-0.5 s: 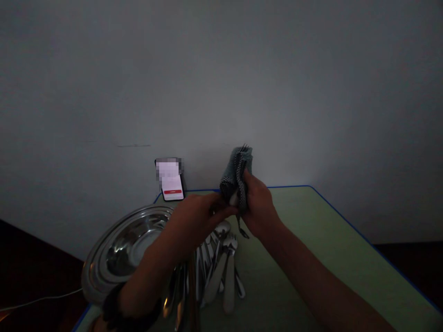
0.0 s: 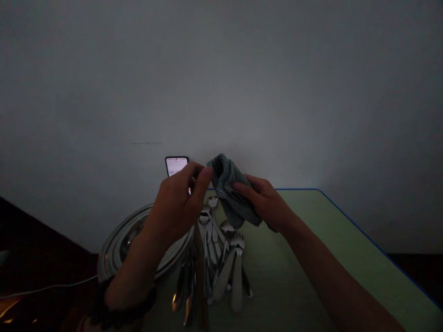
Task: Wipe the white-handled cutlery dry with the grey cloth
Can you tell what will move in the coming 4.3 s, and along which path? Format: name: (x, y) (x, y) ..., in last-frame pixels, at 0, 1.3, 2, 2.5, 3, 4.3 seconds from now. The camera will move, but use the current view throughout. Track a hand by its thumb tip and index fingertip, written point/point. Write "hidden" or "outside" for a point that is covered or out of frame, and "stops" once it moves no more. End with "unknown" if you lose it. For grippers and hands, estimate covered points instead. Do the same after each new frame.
grey cloth: (233, 191) (225, 212) (233, 203) (243, 224) (255, 217) (257, 213)
white-handled fork: (221, 181) (216, 191) (214, 188) (220, 194) (225, 200) (230, 199)
left hand: (211, 173)/(208, 183) (208, 183)/(204, 194) (206, 183)/(202, 192) (226, 202)/(215, 215) (214, 193)/(205, 211) (219, 192)/(211, 216)
right hand: (234, 185)/(227, 190) (225, 197)/(215, 196) (232, 186)/(221, 189) (227, 206)/(228, 213) (239, 210)/(242, 215) (243, 213)/(239, 207)

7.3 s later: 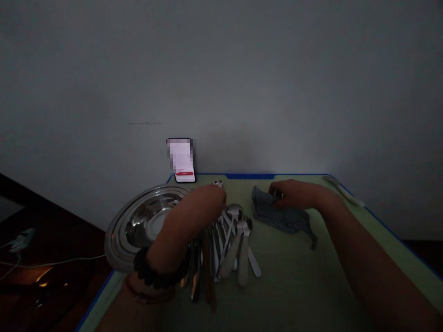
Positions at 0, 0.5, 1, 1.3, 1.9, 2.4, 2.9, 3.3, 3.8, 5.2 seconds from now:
grey cloth: (280, 213) (277, 209) (275, 202) (269, 161) (267, 149) (275, 148) (260, 148) (262, 147) (267, 173) (269, 181)
white-handled fork: (244, 251) (244, 251) (234, 195) (231, 171) (238, 164) (241, 160) (246, 174) (245, 173) (241, 181) (243, 183)
left hand: (226, 206)/(223, 209) (249, 237)/(244, 230) (240, 202)/(235, 206) (238, 172)/(234, 184) (246, 164)/(242, 183) (248, 163)/(245, 182) (256, 171)/(253, 193) (252, 176)/(247, 194) (244, 187)/(232, 199) (245, 190)/(235, 198)
right hand: (276, 205)/(272, 197) (274, 210)/(272, 197) (271, 201)/(268, 199) (282, 160)/(274, 155) (272, 147)/(263, 150) (277, 147)/(271, 143) (259, 155)/(255, 158) (261, 154)/(260, 151) (265, 181)/(257, 177) (267, 184)/(257, 181)

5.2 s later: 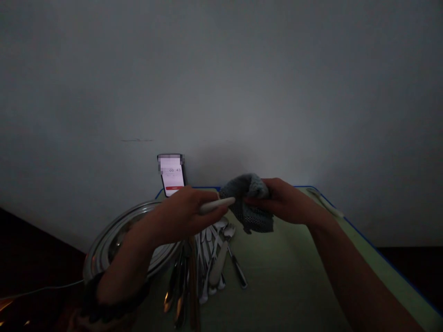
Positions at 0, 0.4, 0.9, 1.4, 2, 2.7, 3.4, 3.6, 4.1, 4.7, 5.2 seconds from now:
grey cloth: (249, 200) (249, 199) (248, 204) (251, 185) (258, 207) (254, 208) (252, 189) (253, 182) (237, 194) (232, 218) (245, 234)
white-handled fork: (228, 201) (228, 199) (221, 203) (227, 193) (227, 209) (221, 209) (216, 200) (216, 194) (202, 204) (206, 209) (218, 208)
left hand: (227, 210)/(220, 217) (228, 210)/(221, 215) (224, 210)/(208, 222) (230, 198)/(213, 217) (231, 214)/(213, 229) (224, 215)/(211, 228) (217, 209)/(219, 210) (218, 201)/(213, 211) (207, 186)/(207, 192) (213, 188)/(211, 191) (222, 203)/(213, 221)
right hand: (248, 203)/(240, 200) (259, 199)/(248, 201) (248, 203)/(242, 204) (245, 174)/(246, 187) (254, 207)/(249, 209) (256, 211)/(248, 211) (246, 189)/(245, 190) (247, 184)/(243, 182) (241, 181)/(237, 178) (223, 196)/(219, 193) (219, 215)/(221, 220)

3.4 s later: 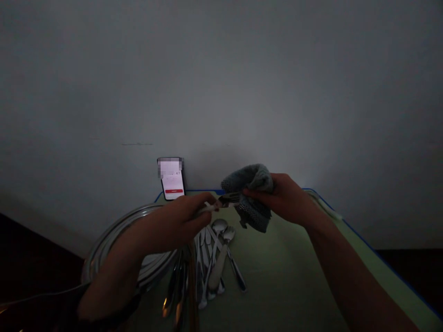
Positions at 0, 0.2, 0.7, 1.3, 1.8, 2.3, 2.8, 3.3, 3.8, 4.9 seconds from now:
grey cloth: (251, 193) (253, 186) (236, 198) (231, 222) (244, 238) (271, 233) (256, 236) (256, 225) (254, 225) (265, 232)
white-handled fork: (216, 204) (216, 198) (202, 208) (206, 213) (217, 212) (229, 211) (228, 209) (227, 207) (225, 203) (226, 209)
left hand: (217, 213)/(219, 214) (218, 205)/(213, 215) (207, 191)/(207, 196) (213, 193)/(211, 195) (222, 207)/(213, 225) (215, 204)/(208, 215) (231, 210)/(215, 226) (216, 198)/(211, 211) (222, 198)/(212, 209) (224, 219)/(231, 201)
right hand: (245, 193)/(244, 194) (247, 188)/(242, 186) (240, 185)/(236, 182) (222, 200)/(219, 197) (219, 219)/(220, 223) (245, 225)/(239, 220) (230, 225)/(233, 222) (238, 221)/(235, 211) (234, 216)/(234, 211) (239, 220)/(238, 221)

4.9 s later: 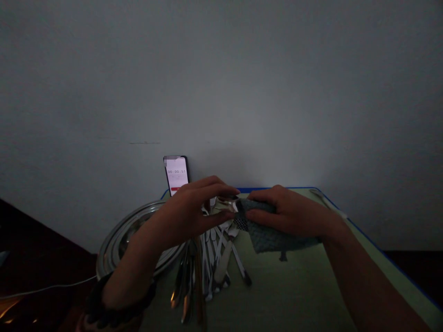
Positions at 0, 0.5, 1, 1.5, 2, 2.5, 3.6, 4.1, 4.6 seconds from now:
grey cloth: (273, 229) (273, 226) (273, 227) (271, 222) (266, 232) (259, 238) (273, 231) (264, 226) (258, 188)
white-handled fork: (234, 206) (235, 203) (234, 204) (235, 200) (231, 204) hidden (231, 209) (219, 179) (210, 170)
left hand: (232, 215)/(238, 198) (219, 210)/(221, 196) (229, 217)/(227, 198) (230, 206)/(227, 200) (233, 212)/(237, 201) (237, 216)/(223, 229) (219, 205)/(209, 219) (229, 190)/(232, 183) (216, 177)/(222, 188)
right hand: (247, 217)/(246, 218) (250, 216)/(246, 208) (251, 218)/(245, 210) (249, 214)/(245, 205) (240, 214)/(242, 218) (235, 227)/(241, 229) (246, 222)/(243, 218) (244, 208)/(246, 209) (263, 168)/(256, 178)

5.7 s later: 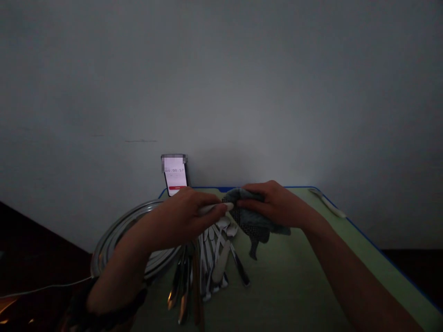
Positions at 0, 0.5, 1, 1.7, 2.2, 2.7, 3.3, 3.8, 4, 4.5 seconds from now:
grey cloth: (253, 217) (256, 196) (254, 218) (257, 214) (259, 212) (263, 221) (265, 224) (262, 231) (261, 233) (262, 214)
white-handled fork: (225, 207) (222, 208) (224, 209) (225, 206) (226, 203) (227, 205) (228, 209) (218, 214) (220, 212) (210, 198)
left hand: (229, 211)/(219, 222) (221, 211)/(215, 223) (225, 213)/(218, 221) (228, 209)/(220, 216) (225, 212)/(220, 216) (229, 212)/(221, 215) (230, 214)/(227, 214) (220, 220)/(221, 220) (225, 217)/(225, 221) (211, 205)/(207, 209)
right hand: (237, 205)/(242, 210) (252, 177)/(254, 195) (238, 213)/(233, 206) (243, 205)/(238, 204) (241, 201)/(241, 203) (243, 208)/(235, 208) (243, 213)/(239, 211) (246, 221)/(231, 217) (236, 219)/(236, 220) (245, 198)/(247, 202)

